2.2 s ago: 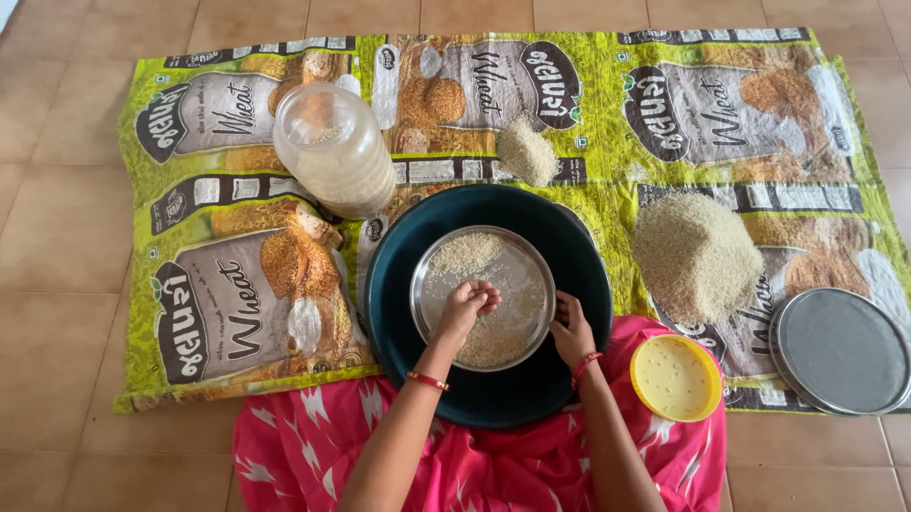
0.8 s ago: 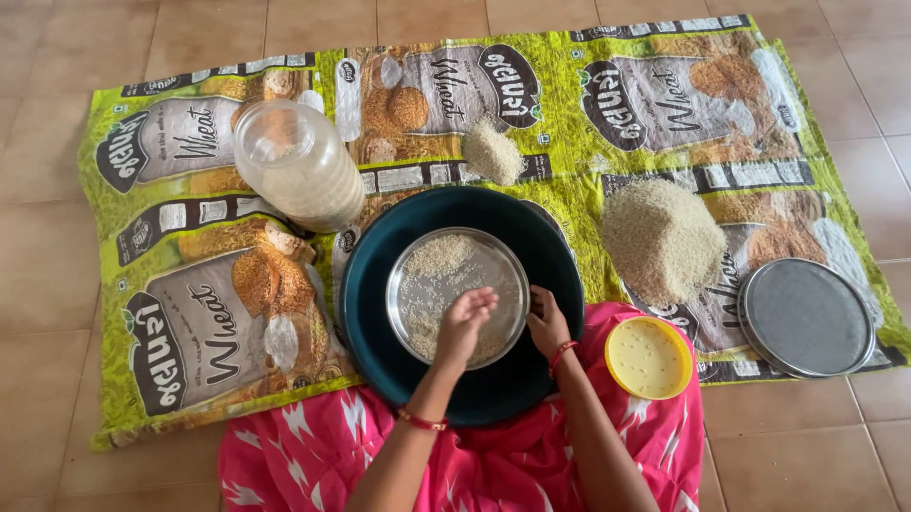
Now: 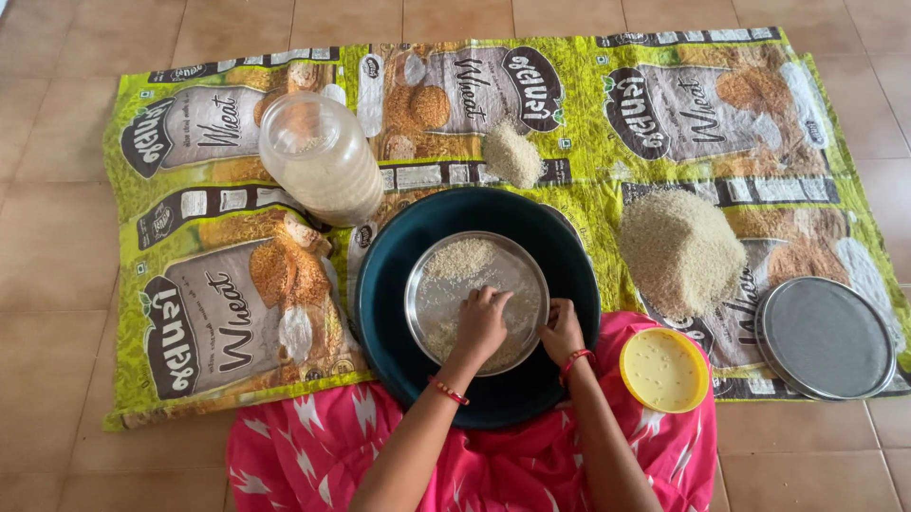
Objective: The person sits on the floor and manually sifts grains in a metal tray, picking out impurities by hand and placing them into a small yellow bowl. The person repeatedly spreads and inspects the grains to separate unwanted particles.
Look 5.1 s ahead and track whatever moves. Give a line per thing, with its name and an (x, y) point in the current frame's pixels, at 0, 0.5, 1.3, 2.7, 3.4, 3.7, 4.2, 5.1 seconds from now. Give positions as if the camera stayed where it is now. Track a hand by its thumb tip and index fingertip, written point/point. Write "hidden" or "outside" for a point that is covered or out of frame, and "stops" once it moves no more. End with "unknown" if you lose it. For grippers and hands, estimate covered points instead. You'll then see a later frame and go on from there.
left hand: (497, 316)/(508, 294) (496, 309)/(503, 310) (501, 324)/(498, 320) (503, 312)/(497, 311) (510, 319)/(505, 317) (512, 323)/(507, 316) (500, 315)/(495, 312) (497, 314)/(497, 307)

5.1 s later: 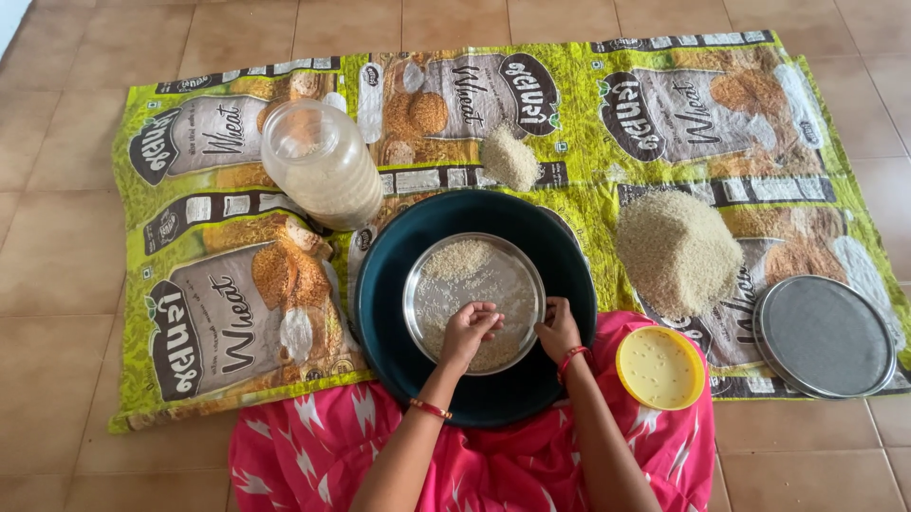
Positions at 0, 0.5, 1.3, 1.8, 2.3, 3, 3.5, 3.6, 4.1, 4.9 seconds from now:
small yellow bowl: (660, 368) (660, 368) (665, 373) (676, 396) stops
left hand: (494, 315)/(494, 308) (607, 347)/(605, 338) (633, 401)/(639, 385) (597, 378)/(602, 354) (446, 307)/(441, 311) (436, 322)/(434, 307) (610, 358)/(611, 354) (655, 382)/(654, 376) (546, 320)/(545, 306) (513, 318)/(525, 303)

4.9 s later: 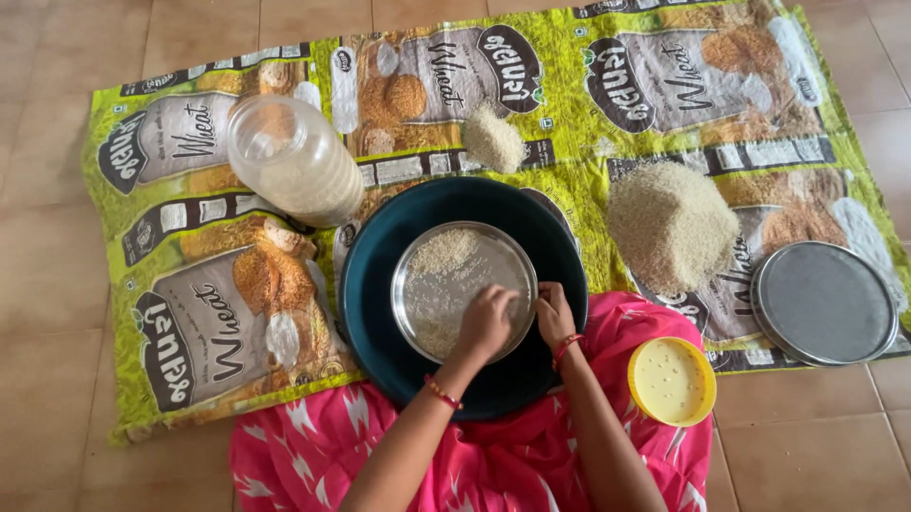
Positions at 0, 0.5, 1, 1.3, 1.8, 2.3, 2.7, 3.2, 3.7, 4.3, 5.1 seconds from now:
left hand: (503, 310)/(515, 294) (516, 310)/(523, 300) (468, 311)/(480, 285) (460, 315)/(477, 298) (477, 342)/(493, 322) (446, 323)/(442, 303) (440, 305)/(420, 272) (436, 300)/(428, 277) (509, 324)/(515, 309) (467, 342)/(470, 321) (394, 332)/(389, 311)
right hand: (537, 299)/(536, 287) (545, 290)/(534, 283) (544, 291)/(534, 285) (544, 291)/(535, 285) (543, 291)/(535, 285) (543, 290)/(536, 285) (541, 290)/(535, 284) (539, 291)/(533, 285) (541, 292)/(536, 288) (542, 281)/(543, 274) (532, 277)/(538, 266)

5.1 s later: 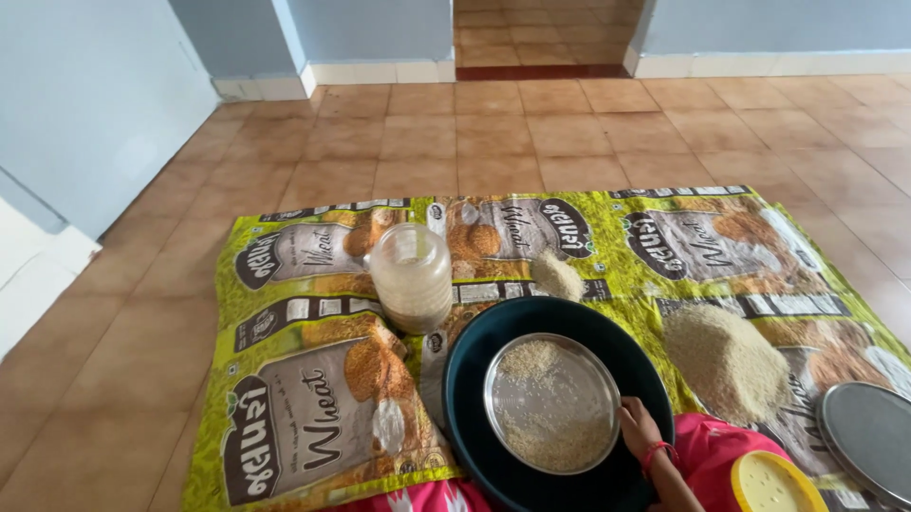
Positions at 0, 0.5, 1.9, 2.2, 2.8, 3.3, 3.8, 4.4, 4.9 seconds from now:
left hand: (556, 419)/(547, 401) (397, 386)/(350, 375) (408, 382)/(377, 363) (490, 415)/(477, 384) (485, 429)/(467, 386) (485, 427)/(467, 385) stops
right hand: (612, 399)/(613, 389) (604, 401)/(606, 383) (556, 377)/(549, 365) (557, 398)/(545, 394) (568, 399)/(559, 388) (561, 400)/(555, 398) (547, 396)/(545, 392) (544, 393)/(544, 392) (650, 413)/(654, 409)

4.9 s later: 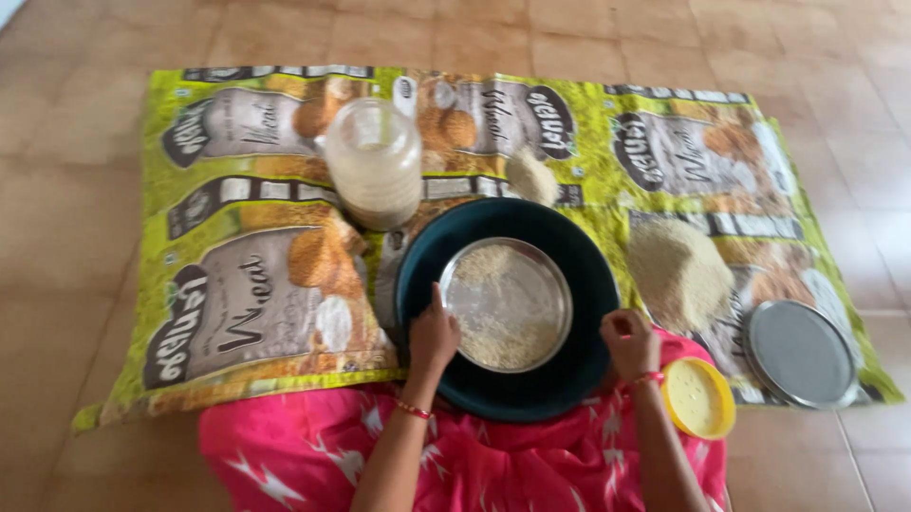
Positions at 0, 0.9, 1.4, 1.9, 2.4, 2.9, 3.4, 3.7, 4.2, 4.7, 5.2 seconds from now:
left hand: (450, 319)/(433, 286) (447, 334)/(432, 308) (446, 350)/(435, 324) (451, 348)/(436, 327) (450, 345)/(433, 320) (456, 342)/(427, 316) stops
right hand: (607, 320)/(611, 317) (561, 373)/(562, 370) (490, 418)/(490, 415) (517, 292)/(517, 281) (508, 278)/(495, 275) (483, 302)/(470, 298) (517, 304)/(511, 294) (534, 280)/(530, 264) (507, 266)/(497, 265) (510, 281)/(498, 269) (488, 298)/(489, 295)

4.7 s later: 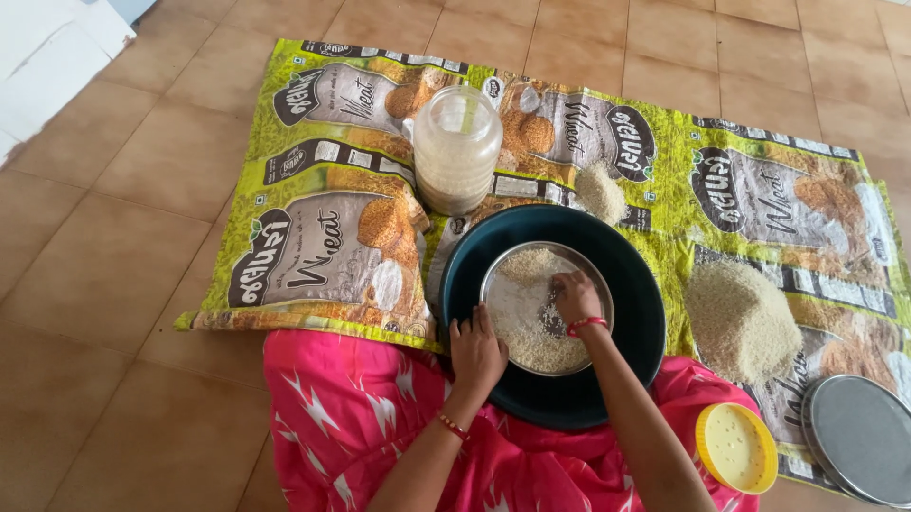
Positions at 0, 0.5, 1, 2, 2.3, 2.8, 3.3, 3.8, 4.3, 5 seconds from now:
right hand: (564, 293)/(554, 279) (540, 304)/(541, 302) (552, 304)/(547, 300) (545, 303)/(548, 303) (540, 301)/(543, 299) (628, 328)/(634, 324) (752, 406)/(753, 395) (585, 301)/(577, 293) (572, 300)/(565, 288) (570, 270)/(567, 258)

